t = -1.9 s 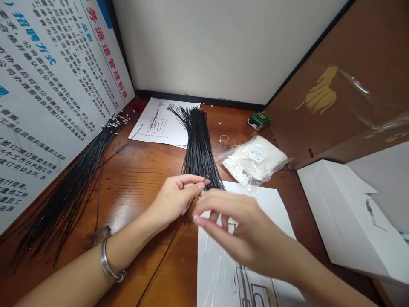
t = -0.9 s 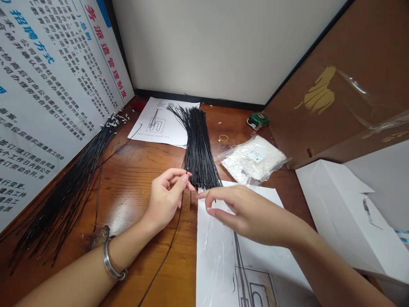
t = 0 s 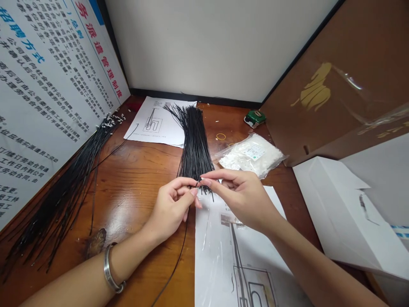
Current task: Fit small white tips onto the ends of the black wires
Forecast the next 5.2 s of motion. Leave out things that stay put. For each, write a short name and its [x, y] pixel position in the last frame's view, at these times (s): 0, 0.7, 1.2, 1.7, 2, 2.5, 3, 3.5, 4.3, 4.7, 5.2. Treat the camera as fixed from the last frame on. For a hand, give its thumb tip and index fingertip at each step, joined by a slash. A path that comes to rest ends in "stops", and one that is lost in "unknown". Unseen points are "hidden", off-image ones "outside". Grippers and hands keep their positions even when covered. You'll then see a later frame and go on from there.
small white tip: [200, 179] [199, 183] [201, 185] [203, 185] [203, 185] [203, 185] [203, 187] stops
left hand: [200, 188]/[199, 188] [203, 185]/[200, 191] [202, 187]/[200, 191] [202, 188]/[201, 192] [202, 188]/[202, 191] [203, 188]/[202, 192] [202, 189]/[202, 195] [204, 189]/[201, 197] [204, 189]/[202, 193] [204, 191]/[203, 197] [203, 190]/[203, 196]
right hand: [203, 181]/[200, 183] [201, 181]/[200, 193] [203, 181]/[207, 191] [204, 182]/[208, 191] [205, 180]/[209, 191] [205, 181]/[208, 190] [203, 184]/[207, 193] [206, 187]/[209, 196] stops

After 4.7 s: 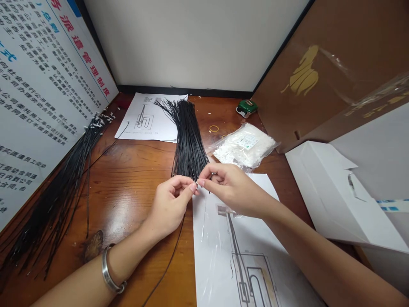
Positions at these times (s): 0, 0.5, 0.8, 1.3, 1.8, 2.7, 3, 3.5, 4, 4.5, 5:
thin black wire: [178, 239] [177, 239] [179, 238] [181, 238] [193, 240] [181, 241] [181, 240] [180, 240] [182, 240] [176, 239] [173, 239]
right hand: [200, 181]/[204, 189] [199, 181]/[203, 189] [197, 180]/[198, 183] [197, 178]/[199, 183] [200, 181]/[201, 186] [202, 182]/[204, 188] stops

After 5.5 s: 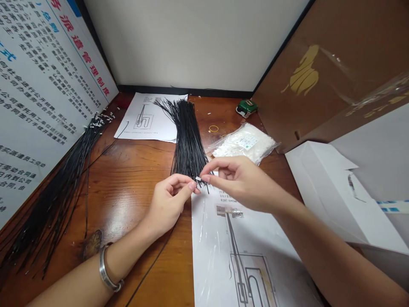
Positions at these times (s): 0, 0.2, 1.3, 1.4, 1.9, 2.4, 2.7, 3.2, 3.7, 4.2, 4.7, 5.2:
thin black wire: hidden hidden hidden hidden [163, 231] [161, 235] [152, 241] [156, 246] [151, 242] [148, 241] [150, 234] [155, 248]
small white tip: hidden hidden hidden hidden hidden [241, 157] [234, 160] [216, 184] [220, 183] [219, 172] [190, 200] [192, 190]
left hand: [195, 183]/[195, 187] [191, 180]/[192, 181] [187, 190]/[179, 196] [182, 192]/[181, 197] [158, 253]/[142, 265] [161, 223]/[156, 238] [176, 196]/[165, 202] [180, 197]/[169, 202] [170, 185]/[171, 193] [175, 188]/[174, 193] [173, 176]/[177, 175] [183, 187]/[178, 192]
right hand: [205, 176]/[205, 181] [244, 154]/[237, 154] [239, 157]/[233, 157] [239, 158]/[234, 158] [243, 160]/[239, 161] [249, 158]/[244, 161] [243, 165]/[238, 168] [229, 187]/[224, 192] [231, 184]/[228, 189] [227, 175]/[224, 181] [198, 199]/[195, 204] [200, 192]/[196, 196]

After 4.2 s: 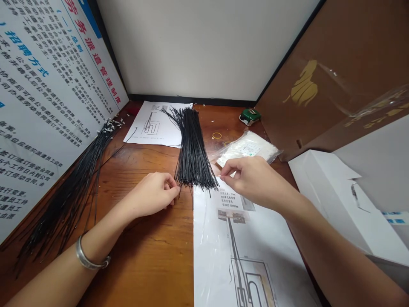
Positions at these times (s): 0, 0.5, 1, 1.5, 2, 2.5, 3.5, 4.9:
thin black wire: [152, 237] [154, 231] [159, 242] [167, 241] [173, 235] [172, 234] [166, 236] [156, 237]
small white tip: [220, 176] [192, 202] [194, 191] [194, 184] stops
left hand: [178, 189]/[177, 194] [177, 178]/[181, 178] [186, 188]/[182, 193] [196, 184]/[193, 191] [195, 185]/[192, 191] [193, 184]/[194, 189] stops
right hand: [228, 179]/[225, 185] [200, 201]/[197, 205] [202, 194]/[198, 197] [197, 186]/[199, 192] [196, 186]/[196, 190] [196, 182]/[193, 189] [196, 182]/[195, 187] [198, 181]/[189, 183]

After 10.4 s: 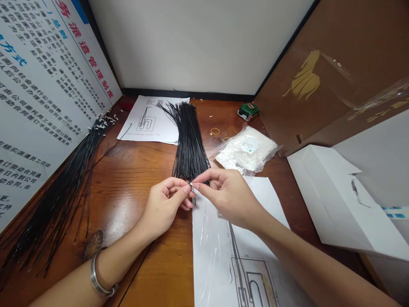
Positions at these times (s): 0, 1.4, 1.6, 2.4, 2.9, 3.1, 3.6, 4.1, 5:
thin black wire: [149, 247] [125, 233] [108, 195] [108, 178] stops
thin black wire: hidden hidden hidden [191, 206] [216, 217] [183, 208] [165, 251] [185, 246] [150, 242]
left hand: [194, 186]/[191, 190] [170, 167]/[172, 158] [122, 128]/[115, 112] [191, 192]/[186, 211] [185, 190]/[189, 217] [188, 186]/[189, 203] [186, 200]/[177, 226] [177, 178]/[183, 195] [182, 185]/[191, 190]
right hand: [197, 185]/[196, 189] [206, 178]/[206, 185] [197, 193]/[202, 200] [197, 215]/[202, 219] [199, 193]/[183, 204] [190, 225]/[179, 237] [191, 190]/[179, 186] [186, 233]/[172, 210] [254, 162]/[241, 160]

